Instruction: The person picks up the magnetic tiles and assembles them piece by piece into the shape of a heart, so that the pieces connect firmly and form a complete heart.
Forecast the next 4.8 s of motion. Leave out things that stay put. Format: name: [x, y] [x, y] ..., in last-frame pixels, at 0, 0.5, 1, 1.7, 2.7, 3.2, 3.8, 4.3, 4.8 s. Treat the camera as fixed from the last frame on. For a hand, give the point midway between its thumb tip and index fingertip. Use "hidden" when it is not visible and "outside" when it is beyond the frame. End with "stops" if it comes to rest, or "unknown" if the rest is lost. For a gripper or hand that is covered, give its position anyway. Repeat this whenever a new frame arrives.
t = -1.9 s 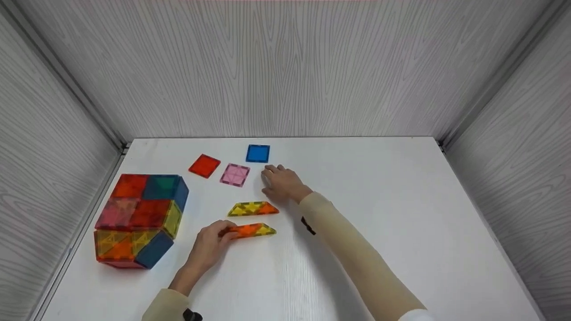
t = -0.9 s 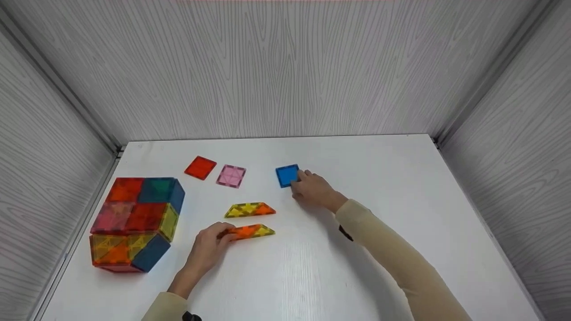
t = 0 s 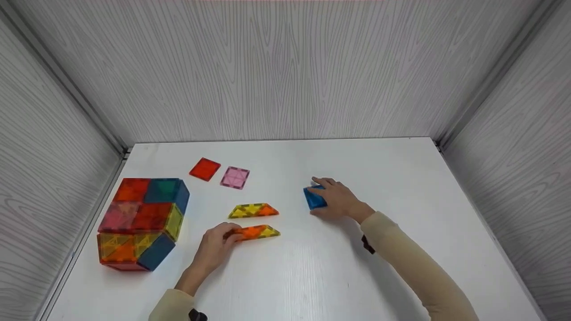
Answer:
blue square magnetic tile: [316, 197] [318, 211] [312, 223] stops
pink square magnetic tile: [235, 177] [235, 177] [235, 177] [235, 177] [235, 177] [235, 177] [238, 178] [278, 199] [291, 222]
mostly orange trapezoid of magnetic tiles: [254, 233] [265, 235] [289, 239] stops
mostly yellow trapezoid of magnetic tiles: [253, 210] [253, 210] [253, 210] [253, 211] [284, 213] stops
left hand: [240, 228] [250, 231] [272, 235] [246, 203] [270, 208] [259, 185] [241, 175] [277, 201] [291, 220]
right hand: [305, 195] [307, 205] [305, 215] [305, 222] stops

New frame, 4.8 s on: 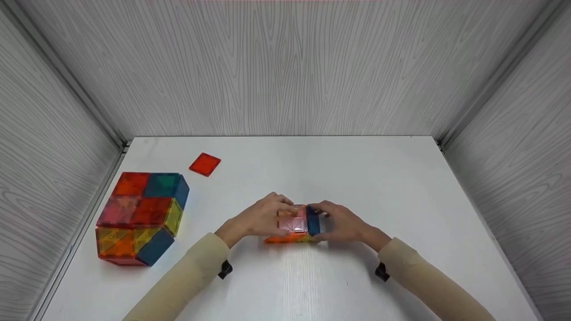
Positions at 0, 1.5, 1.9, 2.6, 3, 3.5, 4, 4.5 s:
pink square magnetic tile: [292, 219] [292, 219] [292, 219] [292, 219] [292, 219] [294, 220] [297, 232] [297, 242]
red square magnetic tile: [204, 164] [218, 171] [224, 177] [265, 215] [269, 222] [271, 223] [274, 231] [269, 232]
mostly orange trapezoid of magnetic tiles: [290, 238] [290, 238] [290, 238] [290, 238] [290, 238] [293, 239] [296, 250] hidden
mostly yellow trapezoid of magnetic tiles: [288, 211] [288, 211] [288, 211] hidden hidden hidden [297, 214] [292, 222]
left hand: [292, 217] [224, 170] [224, 174] [267, 211] [270, 218] [272, 221] stops

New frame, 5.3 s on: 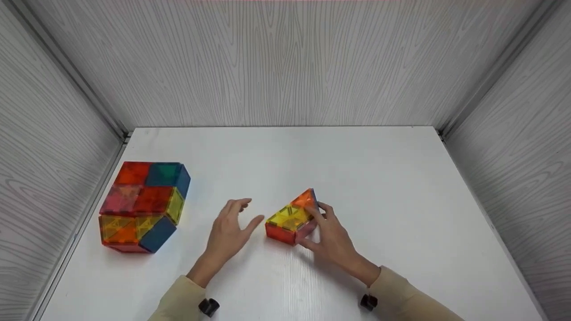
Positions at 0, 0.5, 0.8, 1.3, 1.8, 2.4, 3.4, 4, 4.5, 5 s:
blue square magnetic tile: [316, 202] [307, 196] [306, 196] [306, 192] [307, 185] [302, 178] [300, 169] hidden hidden hidden
pink square magnetic tile: [305, 231] [302, 227] [302, 226] [304, 222] [309, 216] [309, 206] hidden hidden hidden hidden
red square magnetic tile: [280, 235] [278, 235] [278, 235] [281, 233] [288, 228] [290, 220] [296, 214] [305, 205] [306, 197] hidden
mostly yellow trapezoid of magnetic tiles: [294, 213] [288, 212] [288, 212] [290, 209] [294, 202] [294, 195] [296, 187] [299, 184] [298, 177] [281, 163]
large multicolored magnetic tile assembly: [144, 203] [144, 203] [143, 203] [150, 203] [180, 201] [219, 199] [255, 204] [261, 204] [264, 202] [274, 201]
left hand: [254, 205] [156, 182] [125, 186] [133, 188] [165, 187] [205, 185] [241, 194] [240, 170] [239, 172] [237, 198]
right hand: [297, 219] [289, 217] [289, 216] [292, 213] [298, 207] [297, 199] [294, 195] [273, 230] [287, 226] [318, 204]

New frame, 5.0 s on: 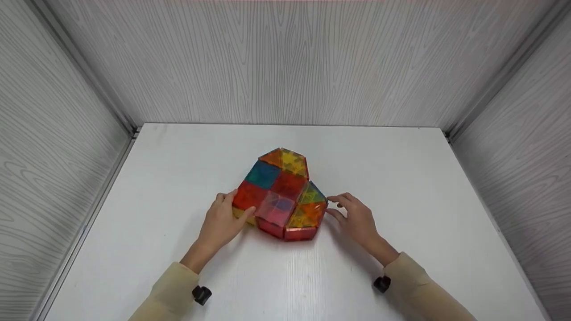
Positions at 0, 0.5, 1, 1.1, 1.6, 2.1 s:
mostly yellow trapezoid of magnetic tiles: [287, 161] [286, 162] [273, 166] stops
large multicolored magnetic tile assembly: [279, 199] [282, 201] [295, 201] [295, 201] [294, 201] [301, 194]
left hand: [243, 195] [247, 190] [264, 212] [260, 206] [252, 181] [261, 186]
right hand: [323, 202] [315, 214] [332, 194] [332, 195] [325, 201] [334, 189]

